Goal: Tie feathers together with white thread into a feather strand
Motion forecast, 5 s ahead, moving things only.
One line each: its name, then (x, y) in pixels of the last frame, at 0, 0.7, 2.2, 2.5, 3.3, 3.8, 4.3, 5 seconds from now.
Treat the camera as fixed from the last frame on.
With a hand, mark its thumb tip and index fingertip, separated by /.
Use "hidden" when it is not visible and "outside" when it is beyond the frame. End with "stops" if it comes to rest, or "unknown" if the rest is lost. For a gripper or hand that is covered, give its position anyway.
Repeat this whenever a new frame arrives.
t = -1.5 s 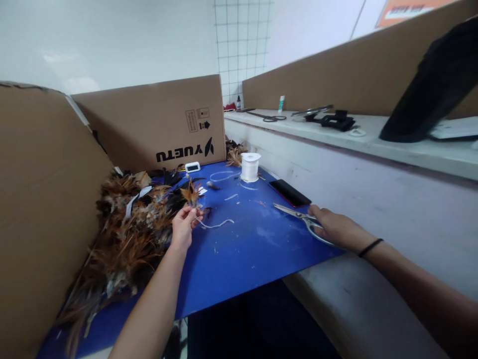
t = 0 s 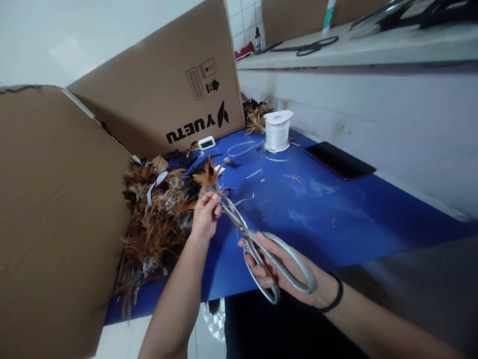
large silver scissors: (252, 240) (247, 232) (245, 225) (247, 223) (288, 198) stops
tied brown feather bundle: (209, 179) (210, 182) (216, 185) (214, 185) (215, 183) (206, 174) (98, 256) hidden
piece of white thread: (243, 200) (246, 196) (248, 186) (244, 184) stops
left hand: (220, 196)/(214, 198) (222, 196)/(216, 201) (230, 198)/(223, 203) (227, 197)/(222, 202) (223, 197)/(219, 198) (212, 193)/(207, 192) (106, 275)/(98, 276) (171, 224)/(172, 223)
right hand: (255, 232)/(246, 246) (249, 224)/(239, 237) (240, 219)/(242, 232) (244, 217)/(245, 230) (295, 204)/(291, 193) (293, 210)/(288, 198) (259, 221)/(260, 221) (253, 229)/(254, 234)

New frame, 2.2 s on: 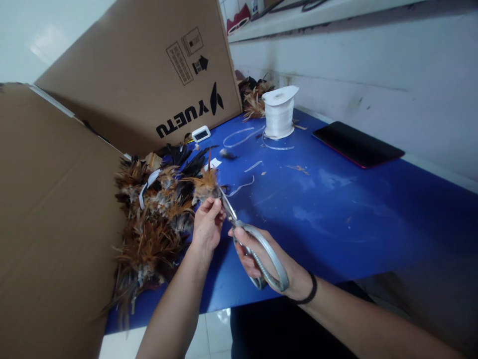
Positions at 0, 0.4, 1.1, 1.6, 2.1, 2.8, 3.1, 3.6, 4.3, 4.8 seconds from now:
large silver scissors: (241, 230) (244, 228) (293, 193) stops
tied brown feather bundle: (207, 185) (205, 185) (207, 183) (193, 175) (87, 270) hidden hidden hidden hidden hidden
bunch of brown and grey feathers: hidden hidden hidden (208, 198) (208, 198) (208, 198) (209, 193) (210, 186) (217, 193) (221, 196)
left hand: (223, 199)/(217, 205) (220, 198)/(215, 204) (216, 198)/(213, 199) (199, 198)/(196, 195) (97, 289)/(90, 290) (159, 232)/(162, 230) (212, 206)/(203, 206) (209, 196)/(209, 201) (217, 199)/(217, 207) (214, 198)/(215, 203)
right hand: (234, 228)/(238, 239) (238, 226)/(241, 238) (300, 201)/(295, 188) (298, 210)/(291, 195) (257, 226)/(259, 225) (251, 232)/(253, 238) (252, 232)/(253, 236) (250, 221)/(248, 225) (219, 195)/(226, 196) (225, 200)/(227, 199)

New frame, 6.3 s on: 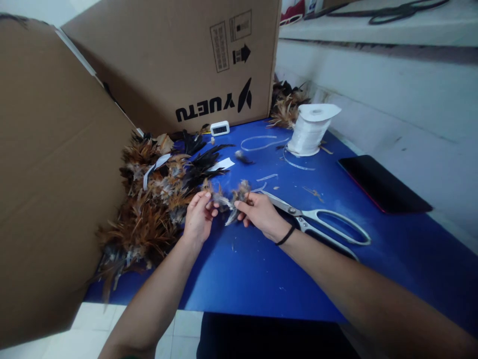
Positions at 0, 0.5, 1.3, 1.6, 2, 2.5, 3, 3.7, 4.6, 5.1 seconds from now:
left hand: (213, 194)/(208, 195) (213, 194)/(210, 196) (214, 196)/(213, 194) (228, 205)/(226, 205) (194, 159)/(190, 163) (170, 141)/(169, 141) (221, 208)/(217, 209) (218, 201)/(217, 204) (224, 205)/(220, 206) (230, 209)/(225, 210)
right hand: (235, 203)/(238, 206) (244, 200)/(236, 188) (236, 203)/(233, 205) (233, 207)/(230, 210) (229, 214)/(222, 213) (227, 227)/(226, 234) (219, 254)/(219, 259) (232, 219)/(230, 220) (241, 214)/(239, 216) (240, 213)/(239, 216)

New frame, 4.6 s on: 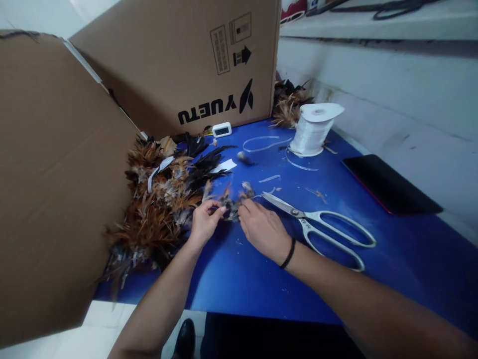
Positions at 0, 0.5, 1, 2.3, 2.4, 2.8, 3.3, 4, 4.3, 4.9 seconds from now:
bunch of brown and grey feathers: (232, 206) (233, 204) (235, 204) (244, 202) (243, 201) (237, 199) (241, 200) (237, 197) (238, 200) (244, 196)
left hand: (226, 207)/(222, 208) (232, 210)/(227, 212) (226, 206)/(219, 207) (236, 213)/(234, 214) (236, 213)/(236, 215) (234, 210)/(229, 212) (235, 212)/(231, 210) (231, 210)/(226, 209) (233, 211)/(231, 212) (238, 214)/(239, 217)
right hand: (243, 216)/(241, 217) (243, 214)/(242, 218) (253, 199)/(249, 199) (243, 208)/(243, 207) (243, 210)/(244, 209) (236, 212)/(235, 208) (243, 194)/(239, 194) (253, 191)/(254, 169) (230, 213)/(230, 215) (234, 206)/(242, 215)

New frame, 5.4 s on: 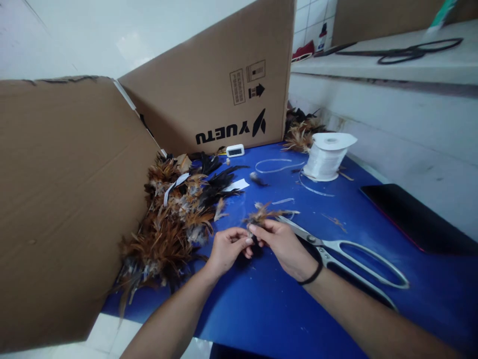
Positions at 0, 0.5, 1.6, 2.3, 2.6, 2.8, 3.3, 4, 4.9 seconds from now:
bunch of brown and grey feathers: (258, 217) (258, 219) (241, 212) (237, 208) (240, 213) (242, 213) (242, 212) (246, 215) (238, 212)
left hand: (253, 238)/(251, 240) (252, 235)/(252, 241) (238, 224)/(238, 229) (236, 224)/(236, 227) (238, 227)/(240, 230) (241, 228)/(241, 232) (243, 228)/(242, 231) (244, 229)/(245, 233) (237, 223)/(235, 227)
right hand: (250, 226)/(255, 234) (249, 225)/(258, 238) (258, 217)/(255, 215) (261, 223)/(259, 225) (260, 216)/(266, 216) (262, 219)/(269, 220) (263, 222)/(265, 221) (269, 216)/(269, 217) (262, 238)/(261, 236)

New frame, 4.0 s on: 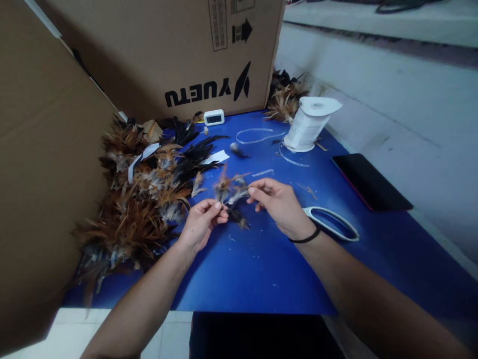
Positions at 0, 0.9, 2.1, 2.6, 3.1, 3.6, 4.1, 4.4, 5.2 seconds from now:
bunch of brown and grey feathers: (225, 189) (216, 187) (230, 201) (231, 193) (196, 177) (200, 177) (184, 174) (187, 175) (219, 186)
small tuft of grey-brown feathers: (240, 193) (236, 205) hidden hidden hidden hidden hidden hidden hidden
single brown feather with grey fluff: hidden (239, 182) (239, 182) (239, 182) (239, 182) (226, 181) (240, 154) (247, 176) hidden
left hand: (223, 203)/(224, 208) (216, 198)/(213, 202) (227, 208)/(227, 211) (224, 204)/(224, 212) (202, 193)/(202, 197) (205, 194)/(204, 198) (193, 190)/(190, 193) (195, 192)/(194, 193) (219, 204)/(221, 209)
right hand: (249, 189)/(249, 189) (241, 211)/(240, 210) (235, 210)/(246, 218) (258, 179)/(252, 195) (263, 198)/(257, 193) (226, 184)/(225, 181) (244, 168)/(245, 173) (239, 179)/(239, 178) (227, 195)/(227, 186)

